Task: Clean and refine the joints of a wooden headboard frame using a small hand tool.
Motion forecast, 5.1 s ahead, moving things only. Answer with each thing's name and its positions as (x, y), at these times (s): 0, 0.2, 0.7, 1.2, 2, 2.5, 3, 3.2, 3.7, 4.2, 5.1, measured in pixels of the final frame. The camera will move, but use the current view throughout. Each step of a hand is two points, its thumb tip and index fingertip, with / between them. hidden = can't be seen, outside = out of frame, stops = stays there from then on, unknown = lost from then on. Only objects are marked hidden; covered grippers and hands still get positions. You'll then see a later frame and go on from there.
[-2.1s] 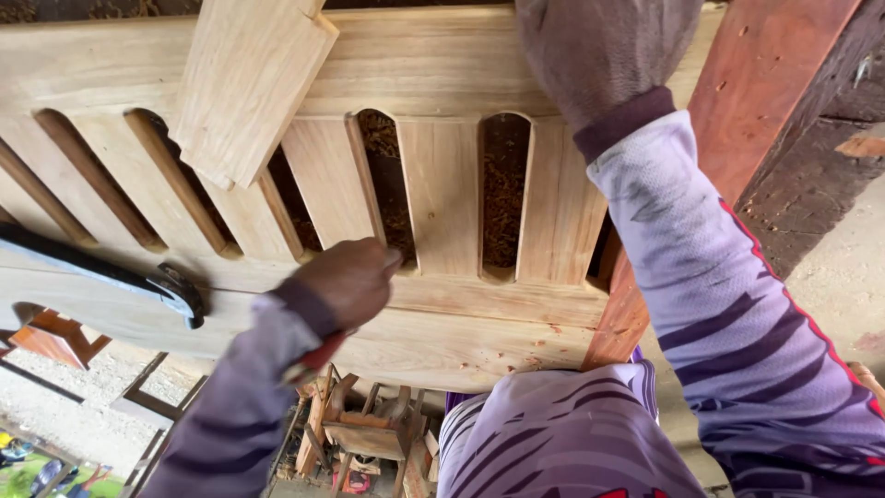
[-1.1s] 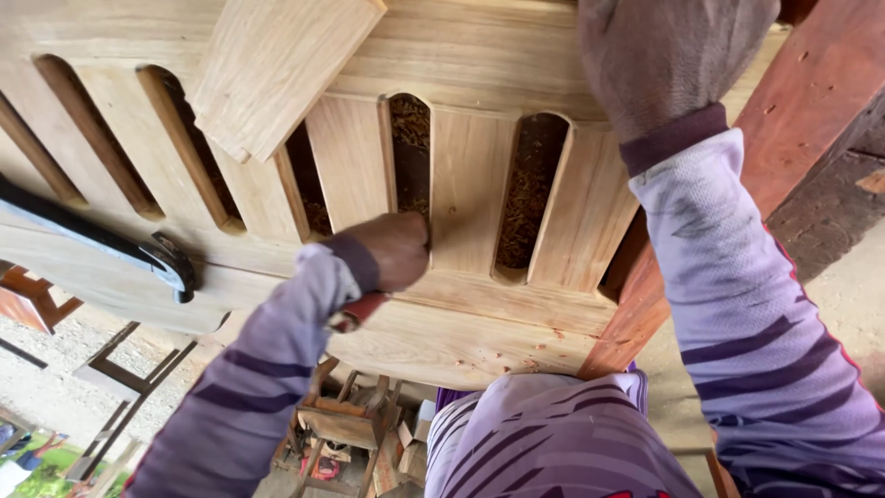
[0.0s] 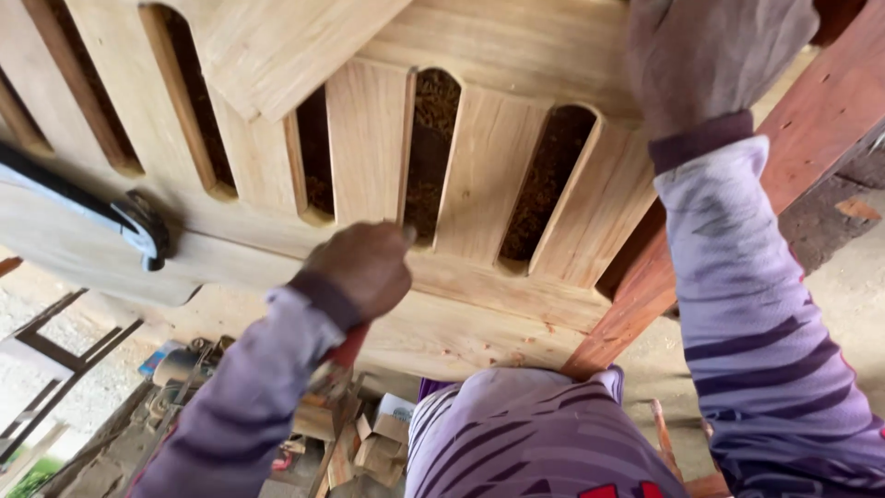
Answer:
reddish sandpaper-wrapped hand file: (366, 315) (359, 340) (391, 325) (383, 318) (375, 343) (381, 316) (376, 305) (379, 291) (375, 308) (362, 327) (335, 315)
left hand: (397, 271)/(398, 265) (391, 283)/(408, 261) (406, 275)/(416, 252) (391, 290)/(407, 240) (385, 312)/(401, 254) (390, 288)/(404, 235) (390, 284)/(410, 233) (396, 275)/(411, 218) (387, 282)/(390, 225) (377, 295)/(392, 242) (366, 279)/(401, 233)
right hand: outside outside outside outside (453, 260)/(456, 241) (450, 254)/(458, 237) (454, 248)/(459, 231) (474, 232)/(473, 212) (420, 252)/(437, 240) (438, 245)/(482, 231) (440, 239)/(486, 222)

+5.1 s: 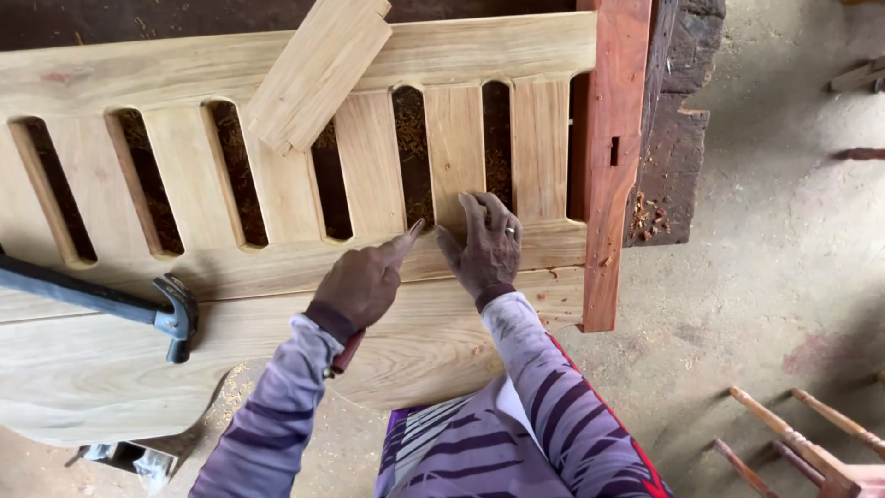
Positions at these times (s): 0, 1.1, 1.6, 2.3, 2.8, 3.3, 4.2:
reddish sandpaper-wrapped hand file: (373, 302) (386, 301) (390, 299) (404, 296) (404, 293) (430, 295) (468, 305)
left hand: (395, 253)/(412, 218) (404, 263)/(410, 225) (405, 264)/(411, 225) (413, 264)/(413, 222) (416, 267)/(414, 231) (431, 261)/(415, 232) (449, 270)/(416, 240)
right hand: (438, 229)/(465, 196) (441, 230)/(468, 198) (443, 225)/(466, 195) (445, 223)/(466, 193) (445, 223)/(466, 195) (456, 216)/(463, 189) (452, 227)/(454, 200)

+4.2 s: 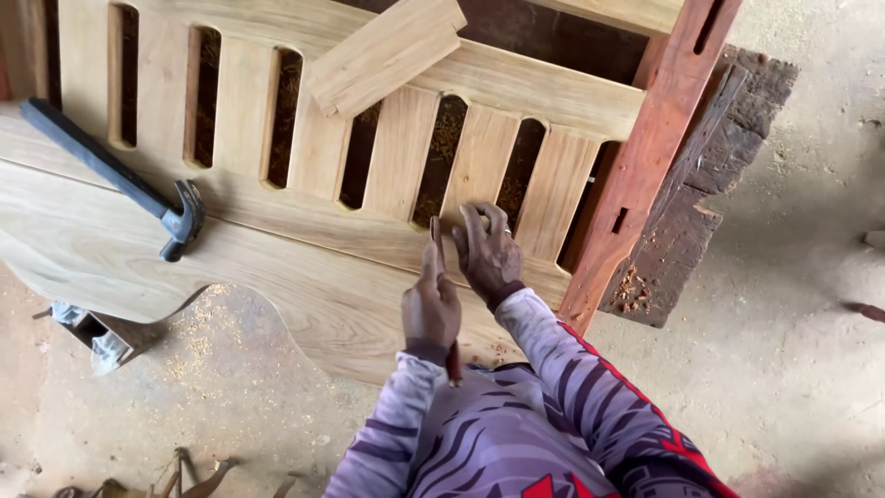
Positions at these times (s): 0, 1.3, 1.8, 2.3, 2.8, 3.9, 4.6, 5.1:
reddish sandpaper-wrapped hand file: (445, 302) (395, 278) (393, 277) (380, 274) (391, 276) (390, 274) (397, 284) (380, 269)
left hand: (439, 265)/(420, 229) (404, 250)/(416, 212) (406, 244)/(418, 216) (400, 238)/(416, 211) (404, 242)/(419, 215) (403, 241)/(418, 211) (408, 259)/(414, 227) (401, 257)/(410, 221)

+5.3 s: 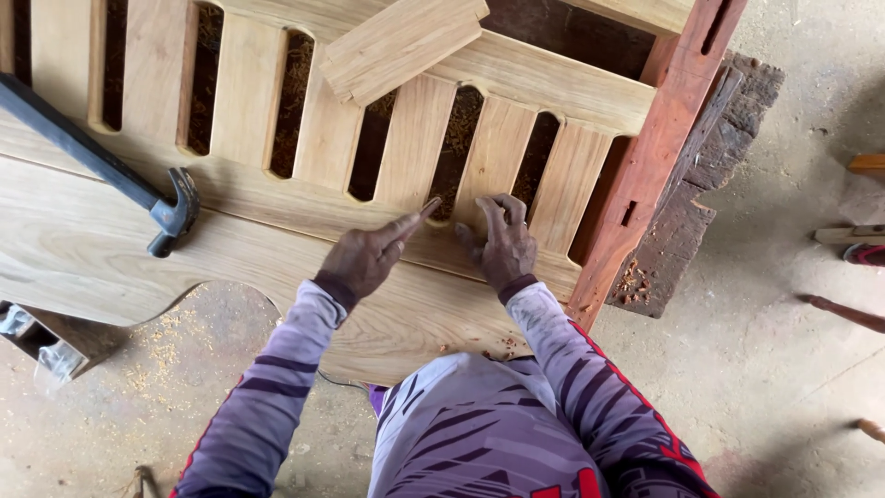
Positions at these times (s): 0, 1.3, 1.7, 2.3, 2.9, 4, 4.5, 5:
reddish sandpaper-wrapped hand file: (383, 255) (381, 333) (402, 296) (402, 250) (382, 249) (389, 250) (391, 261) (397, 256)
left hand: (407, 248)/(418, 214) (385, 301)/(372, 262) (410, 264)/(409, 228) (424, 221)/(413, 227) (412, 228)/(403, 239) (422, 230)/(412, 244) stops
right hand: (460, 226)/(481, 200) (419, 246)/(424, 215) (437, 242)/(441, 222) (483, 186)/(489, 181) stops

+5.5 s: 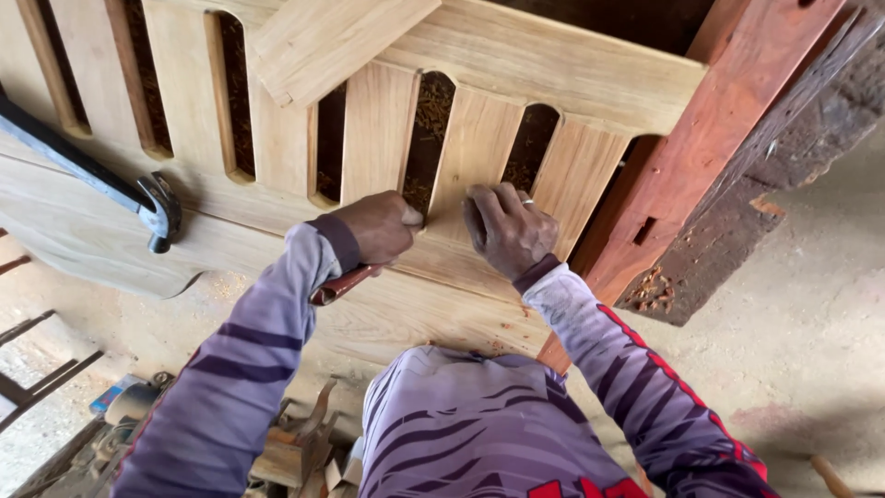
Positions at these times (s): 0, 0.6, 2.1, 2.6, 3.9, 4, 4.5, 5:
reddish sandpaper-wrapped hand file: (362, 267) (370, 265) (364, 267) (372, 252) (370, 230) (361, 241) (376, 249) (382, 262)
left hand: (407, 231)/(418, 238) (400, 234)/(394, 237) (397, 238)/(395, 237) (401, 231)/(394, 237) (390, 220)/(381, 222) (390, 221)/(385, 224) (403, 231)/(392, 232) (409, 235)/(400, 235)

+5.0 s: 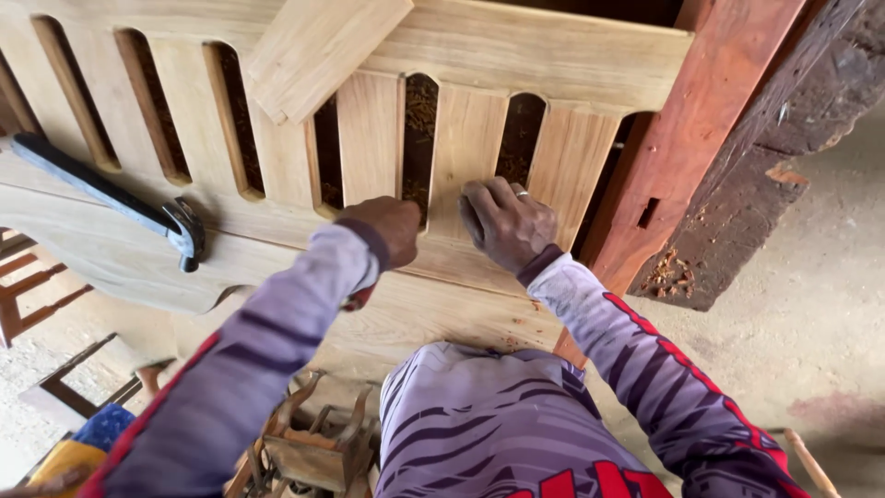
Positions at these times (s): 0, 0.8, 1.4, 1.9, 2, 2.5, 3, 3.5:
reddish sandpaper-wrapped hand file: (380, 270) (378, 273) (372, 286) (378, 273) (368, 293) (379, 288) (391, 284) (393, 296)
left hand: (403, 242)/(397, 243) (403, 243)/(398, 244) (403, 253)/(400, 249) (401, 248)/(405, 246) (401, 253)/(405, 249) (409, 245)/(410, 246) (410, 241)/(414, 229) (408, 252)/(413, 244)

